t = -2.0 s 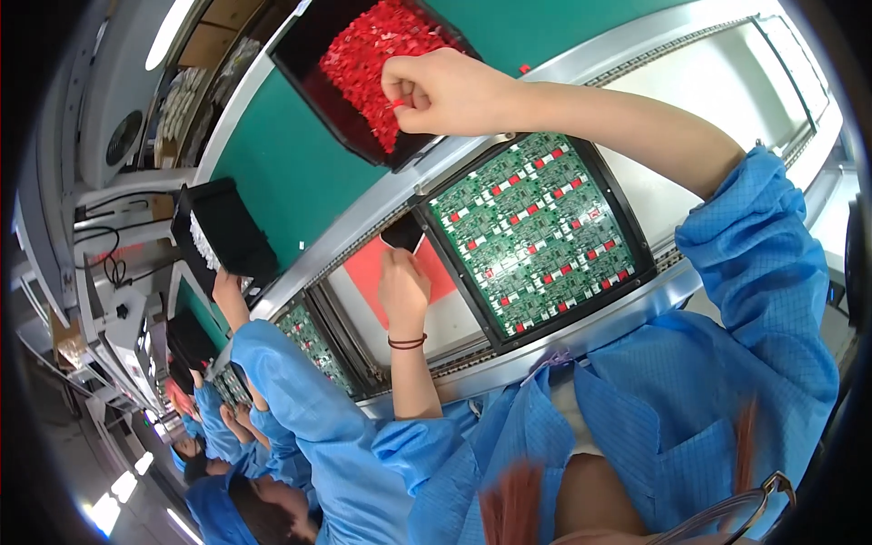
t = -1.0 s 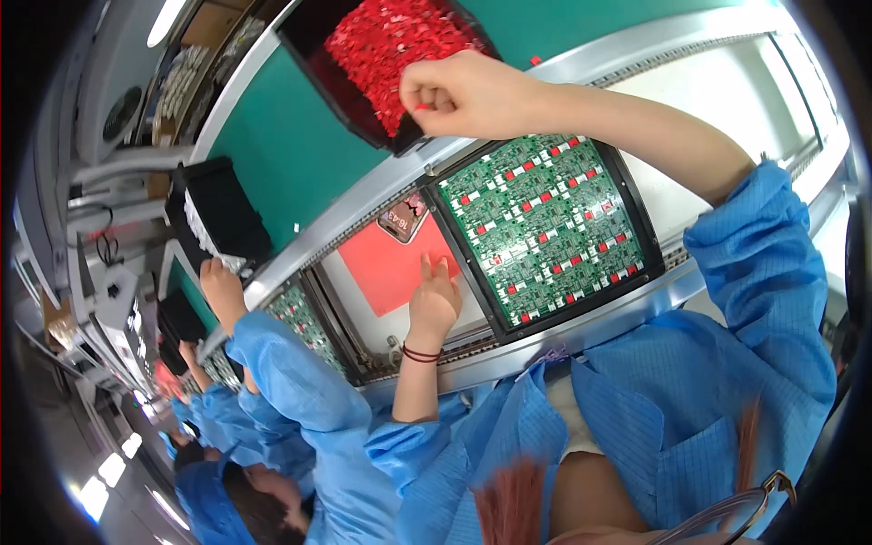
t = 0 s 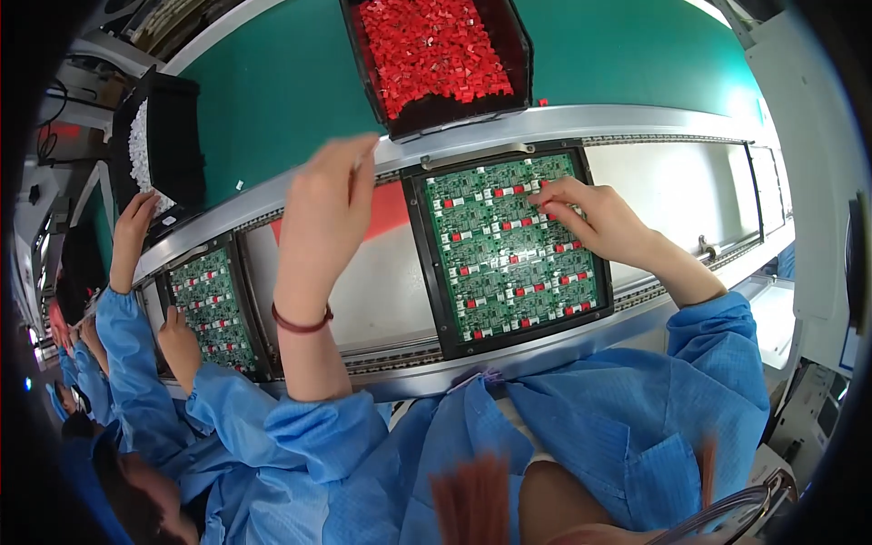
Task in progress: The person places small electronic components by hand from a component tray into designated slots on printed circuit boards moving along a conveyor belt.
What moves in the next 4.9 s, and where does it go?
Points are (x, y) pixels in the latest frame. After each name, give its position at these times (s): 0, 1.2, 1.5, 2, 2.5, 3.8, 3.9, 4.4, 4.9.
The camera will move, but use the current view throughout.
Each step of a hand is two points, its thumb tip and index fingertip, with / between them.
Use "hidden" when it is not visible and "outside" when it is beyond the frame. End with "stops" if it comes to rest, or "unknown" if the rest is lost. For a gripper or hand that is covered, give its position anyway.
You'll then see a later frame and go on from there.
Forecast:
small red component: (534, 203) (520, 241) hidden hidden hidden hidden hidden hidden hidden
small red component: hidden (428, 56) (434, 76) (432, 176) (496, 231) (528, 287) (481, 254) (447, 212) (421, 201)
left hand: (369, 160)/(373, 142) (436, 62)/(426, 51) (418, 87)/(428, 77) (424, 183)/(430, 168) (486, 239)/(486, 230) (515, 303)/(520, 289) (488, 265)/(491, 250) (450, 217)/(446, 209) (419, 211)/(412, 197)
right hand: (550, 211)/(540, 203) (534, 267)/(524, 245) (589, 194)/(605, 190) (582, 197)/(597, 207) (455, 92)/(452, 83) (433, 85)/(428, 85) (438, 86)/(432, 84) (440, 64)/(434, 60) (464, 171)/(457, 168)

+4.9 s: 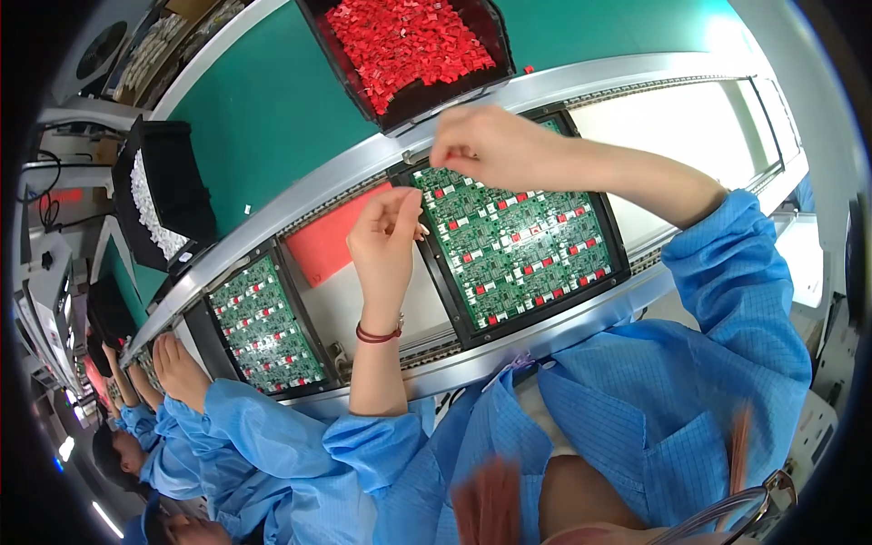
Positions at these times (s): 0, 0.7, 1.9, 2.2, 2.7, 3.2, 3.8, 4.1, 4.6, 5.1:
small red component: (414, 192) (407, 194) (475, 215) (471, 216) hidden hidden hidden hidden hidden hidden
small red component: hidden hidden hidden hidden (405, 134) (500, 225) (492, 221) (487, 243) (487, 245) (492, 248)
small red component: hidden hidden hidden hidden hidden hidden hidden (379, 101) (418, 245) (417, 256)
left hand: (414, 202)/(406, 189) (412, 199)/(406, 192) (471, 224)/(468, 220) (467, 224)/(464, 219) (371, 181)/(364, 169) (406, 76)/(402, 65) (381, 78)/(386, 73) (389, 104)/(392, 88) (422, 248)/(424, 234) (422, 258)/(424, 247)
right hand: (448, 157)/(441, 154) (467, 186)/(447, 170) (401, 78)/(398, 75) (387, 86)/(384, 82) (428, 139)/(419, 133) (512, 233)/(503, 224) (517, 232)/(495, 223) (504, 251)/(491, 243) stops

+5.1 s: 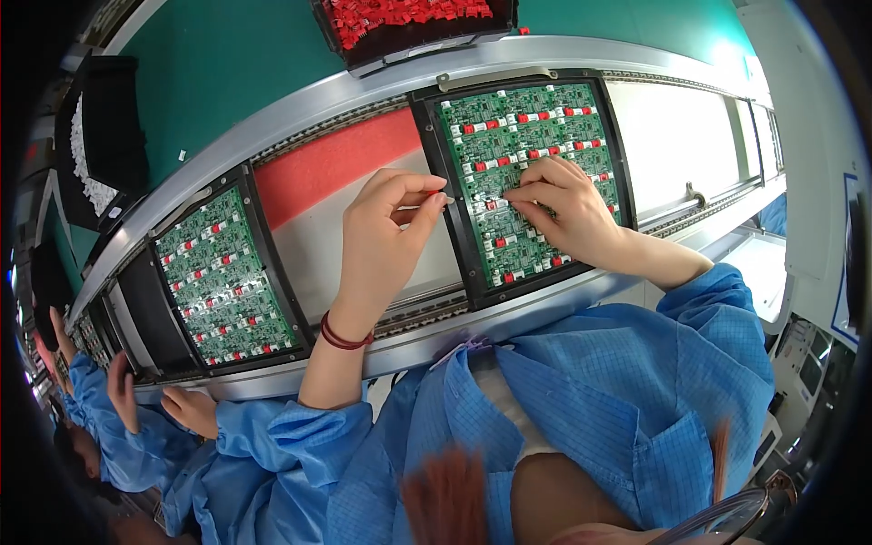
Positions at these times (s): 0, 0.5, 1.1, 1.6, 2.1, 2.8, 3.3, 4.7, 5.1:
small red component: (437, 193) (436, 198) (465, 228) (463, 226) (526, 237) (518, 244) hidden hidden hidden
left hand: (437, 199)/(440, 186) (432, 202)/(435, 190) (461, 235)/(463, 199) (453, 231)/(462, 197) (423, 215)/(438, 207) (411, 217)/(424, 207) (395, 218)/(388, 216) (364, 184)/(359, 178) (360, 194)/(357, 184)
right hand: (519, 208)/(512, 199) (522, 205)/(512, 196) (483, 239)/(471, 219) (485, 224)/(472, 214) (542, 245)/(535, 234) (532, 142)/(514, 115) (370, 5)/outside outside (480, 27)/(470, 37)

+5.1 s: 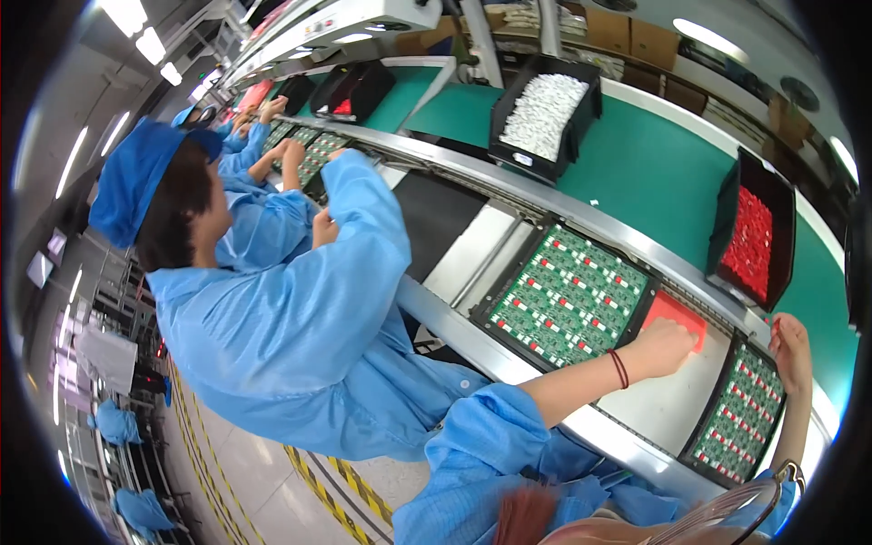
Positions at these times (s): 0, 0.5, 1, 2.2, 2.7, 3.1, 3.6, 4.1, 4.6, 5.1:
small red component: (777, 324) (721, 386) (721, 372) (702, 469) (705, 468) hidden hidden hidden hidden hidden
small red component: hidden hidden hidden hidden hidden hidden hidden hidden (708, 250) (721, 231)
left hand: (678, 353)/(679, 347) (709, 357)/(710, 381) (704, 370)/(706, 370) unknown
right hand: (781, 317)/(773, 319) (721, 394)/(721, 383) (720, 381)/(721, 372) (703, 476)/(706, 472) (704, 477)/(707, 468) (700, 443)/(701, 433) (706, 367)/(709, 347) (716, 256)/(718, 240) (711, 253)/(714, 247) (724, 246)/(731, 240)

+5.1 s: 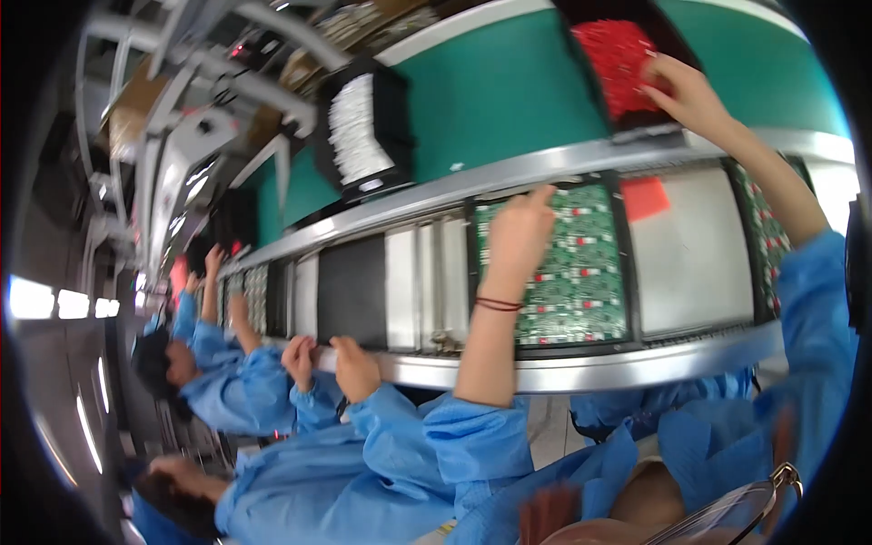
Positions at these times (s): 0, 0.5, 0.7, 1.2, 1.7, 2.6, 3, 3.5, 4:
small red component: (642, 84) (736, 265) (730, 271) (744, 296) (744, 307) (726, 353) (721, 362) (722, 349) hidden
left hand: (553, 217)/(554, 194) (561, 212)/(561, 194) (573, 184)/(571, 170) (644, 92)/(638, 82) (631, 95)/(627, 93) (614, 89)/(613, 92) (611, 90)/(609, 89) (612, 81)/(609, 77) (583, 153)/(577, 146)
right hand: (655, 95)/(658, 85) (737, 270)/(740, 265) (735, 279)/(736, 274) (745, 302)/(749, 295) (744, 315)/(748, 308) (726, 361)/(735, 352) (725, 370)/(731, 361) (721, 363)/(729, 348) (727, 350)/(729, 345)

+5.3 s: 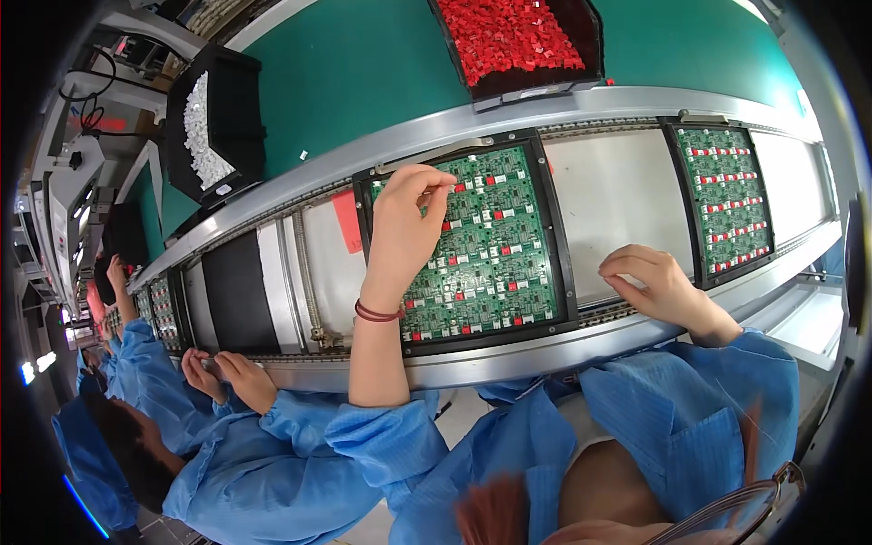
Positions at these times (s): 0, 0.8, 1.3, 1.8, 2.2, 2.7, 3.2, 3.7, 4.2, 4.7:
small red component: (604, 272) (508, 154) (509, 155) (506, 155) (504, 163) hidden hidden hidden hidden hidden
small red component: (451, 184) (451, 178) (462, 188) (469, 200) (468, 199) (474, 203) (496, 179) (490, 174) (481, 172) hidden
left hand: (443, 188)/(450, 178) (447, 183)/(449, 174) (459, 196)/(459, 183) (464, 207)/(468, 194) (466, 208)/(470, 193) (474, 212)/(476, 200) (485, 213)/(493, 206) (486, 203)/(489, 190) (480, 203)/(481, 191) (430, 157)/(474, 160)
right hand: (613, 281)/(607, 276) (521, 169)/(506, 151) (521, 168)/(505, 147) (522, 166)/(505, 147) (517, 174)/(503, 158) (485, 82)/(481, 66) (499, 47)/(486, 31) (501, 45)/(494, 33) (497, 42)/(485, 34) (496, 140)/(490, 133)

